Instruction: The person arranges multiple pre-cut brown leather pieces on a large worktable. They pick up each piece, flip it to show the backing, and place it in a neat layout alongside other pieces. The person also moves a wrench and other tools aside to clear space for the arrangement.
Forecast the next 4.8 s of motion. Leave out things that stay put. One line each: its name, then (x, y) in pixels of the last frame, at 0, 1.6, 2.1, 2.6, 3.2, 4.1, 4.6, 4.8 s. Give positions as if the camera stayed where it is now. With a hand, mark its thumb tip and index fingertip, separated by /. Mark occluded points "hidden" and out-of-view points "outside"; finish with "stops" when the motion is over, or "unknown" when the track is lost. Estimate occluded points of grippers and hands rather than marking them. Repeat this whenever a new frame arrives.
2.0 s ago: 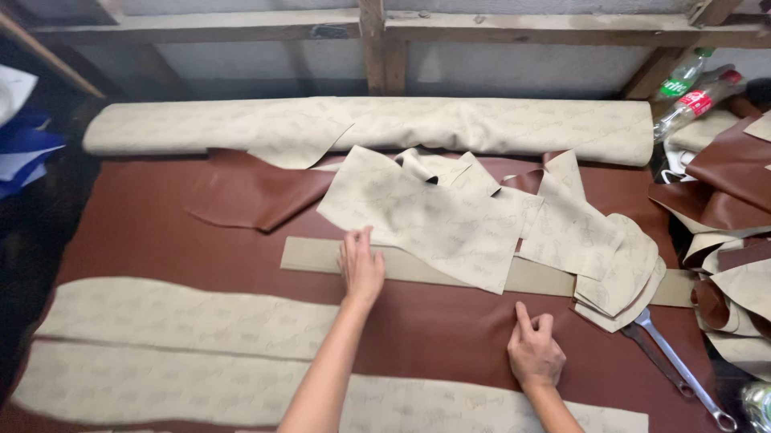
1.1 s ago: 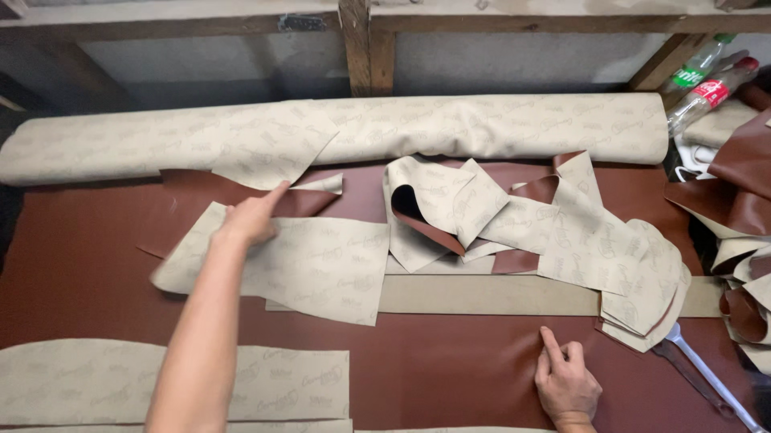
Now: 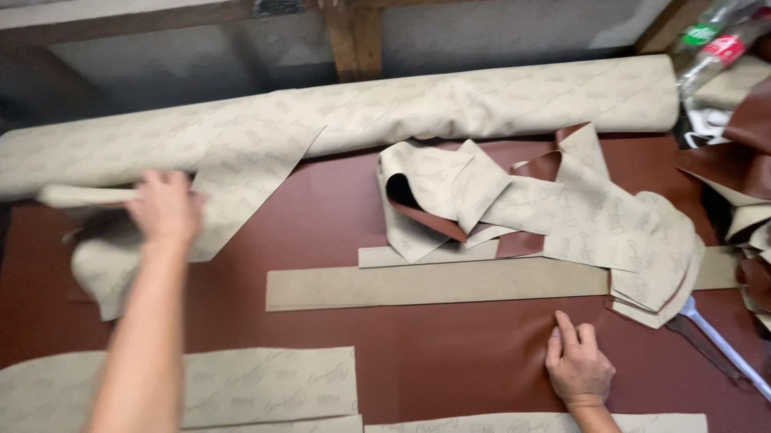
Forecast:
wide beige-backed leather piece: (108, 253) hidden (131, 302) stops
pointed brown leather piece: (90, 210) (404, 344) outside outside (515, 397) outside stops
curved brown leather piece marked 25: (419, 204) (419, 204) (419, 204) (419, 204) (419, 204) (359, 341) outside outside
left hand: (203, 197)/(175, 182) (385, 367)/(381, 320) outside outside (369, 326)/(354, 298) (296, 336)/(310, 290) outside outside
right hand: (557, 332)/(559, 315) (562, 337)/(568, 313) outside outside (631, 405)/(637, 387) (603, 428)/(621, 388) outside outside

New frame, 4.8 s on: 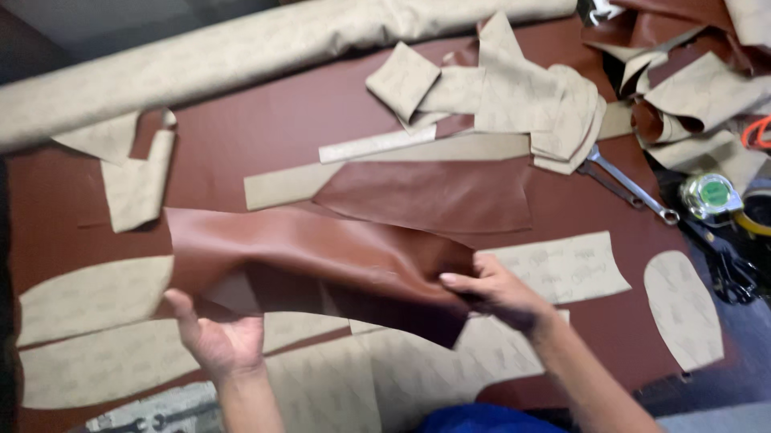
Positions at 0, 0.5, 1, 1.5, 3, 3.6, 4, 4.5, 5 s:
curved brown leather piece marked 25: (319, 267) (431, 305) (435, 304) (436, 303) (428, 191) (427, 178) stops
long tapered leather strip: (416, 84) (416, 84) (416, 84) (416, 84) (416, 84) (406, 75) (371, 72) (350, 91) (402, 266)
left hand: (199, 288)/(194, 254) (322, 312)/(305, 293) (339, 297)/(324, 282) (344, 306)/(334, 287) (334, 197)/(325, 184) (404, 84)/(397, 49) outside (415, 6)/outside (250, 275)/(260, 256)
right hand: (449, 277)/(443, 278) (543, 301)/(536, 289) (549, 301)/(542, 289) (542, 306)/(539, 289) (533, 197)/(539, 185) (519, 198)/(531, 180) (522, 200)/(534, 183) (416, 197)/(429, 136) (587, 243)/(581, 238)

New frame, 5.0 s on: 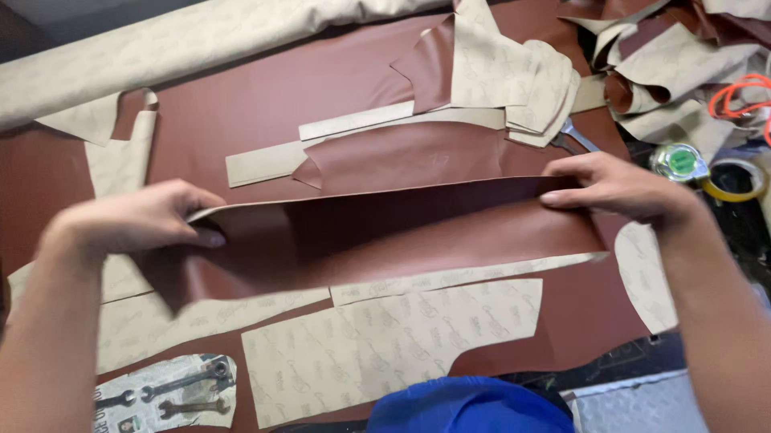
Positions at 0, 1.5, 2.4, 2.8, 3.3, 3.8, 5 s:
pointed brown leather piece: (307, 174) (307, 174) (307, 174) (307, 174) (301, 157) (282, 47) hidden
curved brown leather piece marked 25: (404, 156) (404, 156) (404, 156) (404, 156) (412, 153) (290, 25) (214, 123)
long tapered leather strip: (379, 238) (431, 261) (425, 311) stops
broad angular leather piece: (488, 72) (488, 72) (488, 72) (488, 72) (488, 72) (488, 72) (239, 77)
left hand: (225, 243)/(236, 226) (287, 274)/(275, 256) (274, 311)/(269, 302) (373, 210)/(369, 184) (383, 153)/(388, 132) (244, 39)/(245, 17) (186, 57)/(181, 49)
right hand: (545, 205)/(542, 201) (588, 261)/(585, 256) (569, 265)/(569, 258) (504, 270)/(503, 259) (507, 282)/(503, 273) (502, 266)/(497, 257) (476, 218)/(471, 214)

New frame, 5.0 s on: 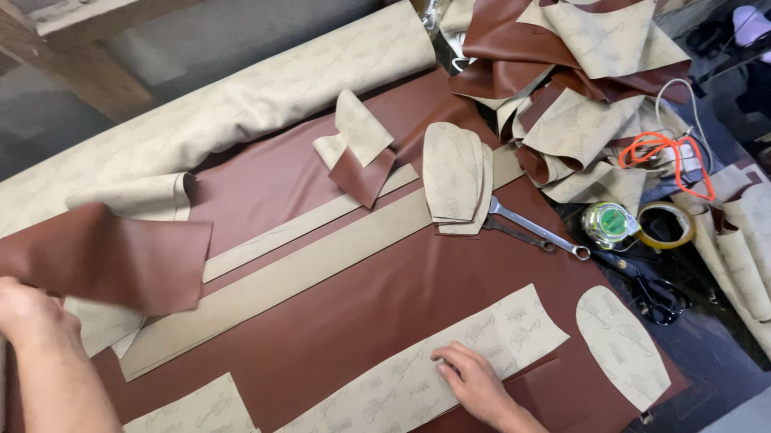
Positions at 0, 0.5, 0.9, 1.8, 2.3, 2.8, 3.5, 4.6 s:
long tapered leather strip: (524, 391) (524, 391) (524, 391) outside outside (409, 365) (402, 318) (410, 316)
broad angular leather piece: (114, 259) (152, 272) stops
left hand: (29, 266)/(24, 253) (326, 375)/(322, 351) outside/(343, 393) outside outside outside (374, 420)/(359, 387) (279, 370)/(262, 354)
right hand: (440, 364)/(433, 355) (374, 271)/(372, 251) (480, 403)/(471, 360) outside outside (628, 306)/(595, 286) (575, 283)/(582, 252) (547, 257)/(561, 233)

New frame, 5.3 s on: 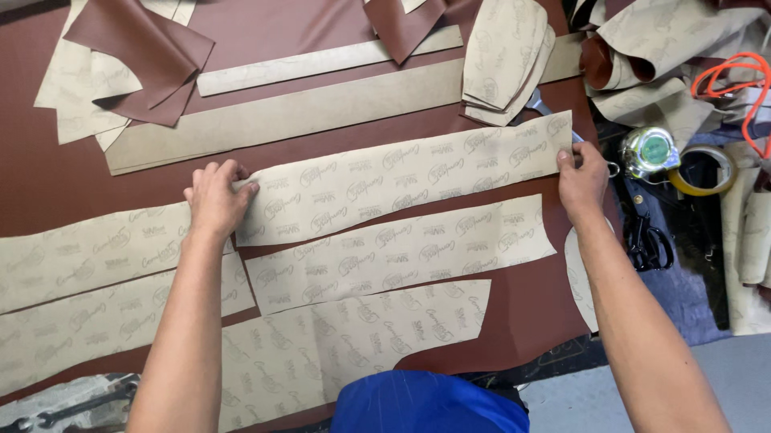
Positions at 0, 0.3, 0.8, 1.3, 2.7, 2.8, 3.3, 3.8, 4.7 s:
long tapered leather strip: (404, 178) (400, 175) (424, 185) (328, 101) (404, 184) (413, 176) (461, 170) (428, 170) (405, 190)
silver wrench: (540, 106) (540, 106) (540, 106) (540, 106) (562, 126) (562, 121) (571, 83) stops
stack of oval leather pieces: (506, 60) (506, 60) (506, 60) (506, 60) (506, 60) (506, 60) (511, 16) (494, 12) (494, 12)
left hand: (255, 188)/(245, 176) (254, 181)/(242, 160) (523, 130)/(529, 89) unknown
right hand: (560, 152)/(566, 152) (563, 148)/(568, 147) (523, 139)/(539, 79) (507, 173)/(497, 159) (568, 148)/(584, 136) (573, 142)/(589, 133) (579, 100)/(591, 96) (585, 130)/(602, 111) (560, 176)/(577, 159)

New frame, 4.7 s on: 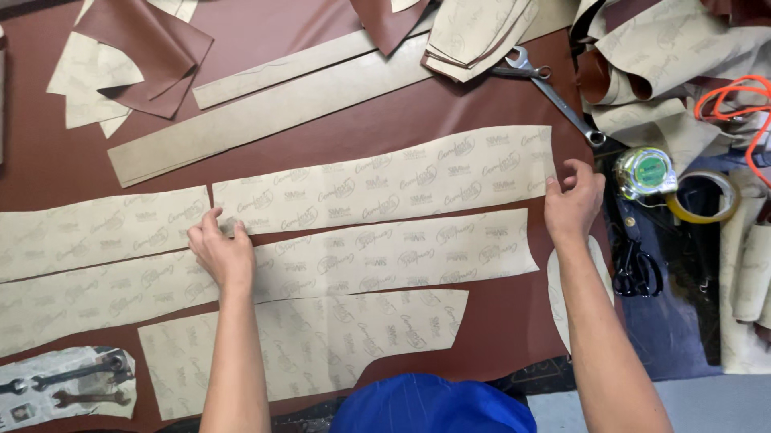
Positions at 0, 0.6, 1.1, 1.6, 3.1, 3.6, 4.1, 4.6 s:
leather strip with notched end: (392, 255) (387, 248) (392, 260) (196, 12) (209, 40) stops
long beige-backed leather strip: (392, 19) (392, 19) (392, 19) (392, 19) (412, 238) (415, 242) (419, 243) (412, 235)
left hand: (244, 227)/(224, 212) (271, 270)/(255, 246) (268, 286)/(262, 263) outside (238, 247)/(173, 231) (262, 267)/(237, 243) (295, 254)/(282, 233) (271, 232)/(264, 226)
right hand: (547, 185)/(564, 168) (513, 249)/(540, 223) (499, 254)/(504, 247) (429, 49)/(438, 23) (617, 268)/(621, 262) (594, 229)/(600, 229) (594, 221)/(596, 221) (575, 209)/(592, 189)

